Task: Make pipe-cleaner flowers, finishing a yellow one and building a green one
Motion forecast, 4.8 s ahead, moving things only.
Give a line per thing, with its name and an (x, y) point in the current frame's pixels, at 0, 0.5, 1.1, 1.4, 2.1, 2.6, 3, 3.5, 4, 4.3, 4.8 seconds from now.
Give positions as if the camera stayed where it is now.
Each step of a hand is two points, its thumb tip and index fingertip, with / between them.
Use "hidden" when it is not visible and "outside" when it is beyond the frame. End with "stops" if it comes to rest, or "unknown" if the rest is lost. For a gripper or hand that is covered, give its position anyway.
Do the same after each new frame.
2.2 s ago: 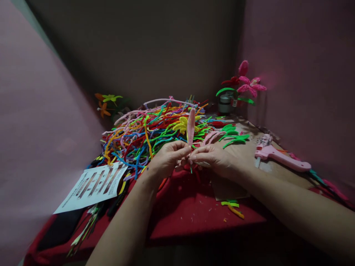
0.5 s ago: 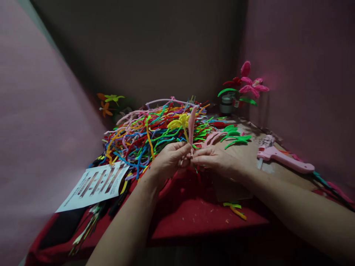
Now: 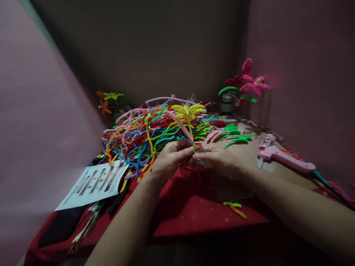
yellow pipe-cleaner flower with pink leaf: (187, 120) (177, 124) (171, 125) (178, 123) (181, 121) (186, 126) (190, 121) (182, 127) (182, 120) (188, 121) (182, 127)
roll of clear tape: (205, 163) (204, 167) (202, 162) (202, 167) (202, 166) (201, 171) hidden hidden hidden hidden hidden
left hand: (197, 151)/(197, 152) (194, 149)/(191, 156) (194, 147)/(193, 150) (194, 148)/(196, 141) (190, 144)/(195, 141) (192, 148)/(198, 148) (197, 148)/(191, 153) (191, 150)/(197, 146) (194, 146)/(194, 150) (193, 149)/(197, 152) (189, 149)/(199, 146)
right hand: (194, 158)/(194, 167) (193, 161)/(198, 173) (192, 156)/(195, 165) (193, 159)/(189, 170) (193, 163)/(191, 172) (190, 167)/(185, 178) (191, 162)/(191, 171) (191, 165)/(191, 176) (191, 164)/(192, 173) (192, 172)/(194, 178) (195, 169)/(193, 173)

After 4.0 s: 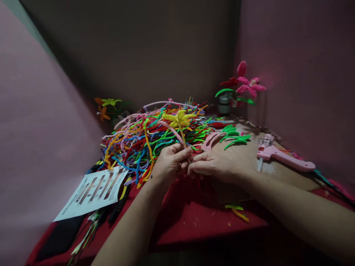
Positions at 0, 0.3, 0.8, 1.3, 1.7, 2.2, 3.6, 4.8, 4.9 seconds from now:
yellow pipe-cleaner flower with pink leaf: (180, 124) (186, 125) (180, 131) (193, 132) (192, 137) stops
scissors with red and yellow handles: hidden (159, 186) (159, 186) (159, 186) (159, 186) (167, 175) (137, 170) (179, 219) (181, 216)
left hand: (193, 149)/(193, 154) (192, 153)/(196, 156) (188, 153)/(198, 150) (198, 151)/(205, 149) (162, 155)/(164, 155) (160, 178)/(164, 176) (154, 160)/(155, 158) (196, 214)/(198, 199) (198, 211)/(199, 198)
right hand: (191, 168)/(192, 178) (192, 176)/(194, 183) (195, 173)/(193, 178) (195, 170)/(197, 174) (195, 160)/(196, 165) (199, 160)/(198, 166) (200, 162)/(200, 167) (198, 166)/(195, 164) (198, 166)/(196, 163)

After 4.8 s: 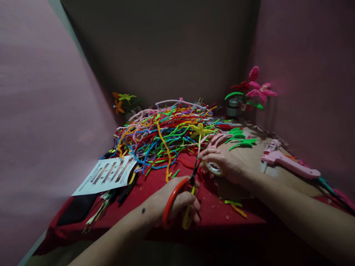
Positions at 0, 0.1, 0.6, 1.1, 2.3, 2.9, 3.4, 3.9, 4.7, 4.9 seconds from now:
yellow pipe-cleaner flower with pink leaf: (200, 134) (200, 134) (201, 134) (200, 139) (200, 139) (200, 139) (199, 138) (206, 131) (220, 125) (213, 118)
roll of clear tape: (214, 168) (214, 168) (215, 167) (215, 166) (212, 176) (218, 177) hidden hidden hidden hidden
scissors with red and yellow handles: (184, 198) (186, 196) (192, 189) (172, 188) (169, 205) stops
left hand: (198, 201)/(201, 189) (200, 198)/(202, 189) (208, 185)/(204, 186) (183, 186)/(175, 191) (206, 174)/(205, 180) (215, 187)/(215, 190) (198, 159)/(194, 162) (201, 159)/(197, 163) (203, 162)/(201, 169) (202, 160)/(201, 168)
right hand: (203, 161)/(200, 158) (203, 161)/(201, 158) (204, 160)/(201, 157) (206, 159)/(202, 158) (202, 189)/(200, 152) (210, 182)/(205, 165) (216, 175)/(223, 167) (200, 153)/(199, 155) (204, 141)/(212, 151) (203, 145)/(204, 151)

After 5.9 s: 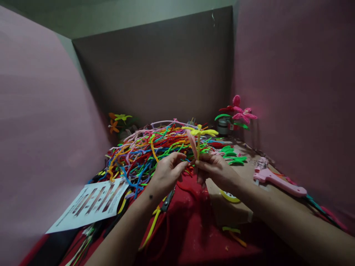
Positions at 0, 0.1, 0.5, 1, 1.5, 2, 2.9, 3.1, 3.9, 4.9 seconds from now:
yellow pipe-cleaner flower with pink leaf: (198, 137) (204, 136) (208, 139) (208, 140) (190, 152) (195, 150) (199, 150) (200, 150) (200, 154) (200, 149)
scissors with red and yellow handles: (159, 218) (159, 218) (159, 218) (159, 218) (159, 218) (159, 218) (159, 218) (159, 218) (166, 214) (162, 181)
left hand: (190, 164)/(190, 162) (194, 167)/(194, 170) (201, 177)/(200, 188) (189, 175)/(191, 177) (190, 171)/(194, 165) (191, 172)/(192, 170) (173, 165)/(173, 162) (171, 163)/(171, 159) (166, 209)/(165, 200) (165, 179)/(168, 180)
right hand: (196, 163)/(196, 167) (198, 160)/(197, 164) (199, 161)/(197, 165) (201, 162)/(200, 165) (195, 180)/(198, 189) (196, 176)/(200, 186) (199, 172)/(203, 182) (200, 172)/(204, 181) (202, 171)/(203, 180) (202, 170)/(203, 177)

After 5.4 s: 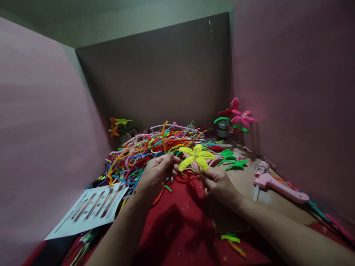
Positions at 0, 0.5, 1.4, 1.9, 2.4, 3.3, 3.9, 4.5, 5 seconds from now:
yellow pipe-cleaner flower with pink leaf: (196, 157) (195, 166) (192, 160) (203, 149) (207, 151) (207, 167) (205, 165) (201, 170) (206, 154)
left hand: (173, 154)/(179, 162) (183, 159)/(184, 166) (198, 178)/(197, 188) (194, 174)/(194, 180) (185, 166)/(185, 173) (169, 155)/(173, 163) (180, 170)/(183, 182) (183, 169)/(178, 184) (183, 168)/(188, 174)
right hand: (199, 176)/(196, 181) (199, 179)/(194, 184) (200, 175)/(195, 177) (204, 169)/(199, 168) (204, 169)/(201, 173) (201, 181)/(197, 175) (204, 175)/(201, 179) (202, 180)/(193, 178) (202, 173)/(199, 178)

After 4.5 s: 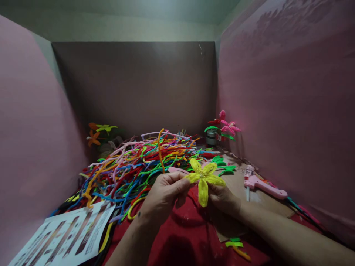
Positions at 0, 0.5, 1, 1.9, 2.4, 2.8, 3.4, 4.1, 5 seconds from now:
yellow pipe-cleaner flower with pink leaf: (203, 177) (205, 161) (210, 152) (198, 154) (203, 155) (202, 157) (202, 158) (200, 163) (203, 176)
left hand: (189, 177)/(184, 193) (188, 176)/(192, 182) (200, 189)/(198, 192) (205, 193)/(204, 200) (205, 195)/(206, 200) (203, 194)/(206, 196) (206, 194)/(208, 199) (203, 194)/(203, 199) (195, 192)/(193, 197)
right hand: (202, 188)/(193, 187) (202, 180)/(199, 186) (202, 174)/(205, 181) (203, 185)/(201, 186) (200, 185)/(202, 192) (199, 189)/(201, 193) (199, 185)/(199, 190) (199, 189)/(200, 193) (201, 190)/(198, 192)

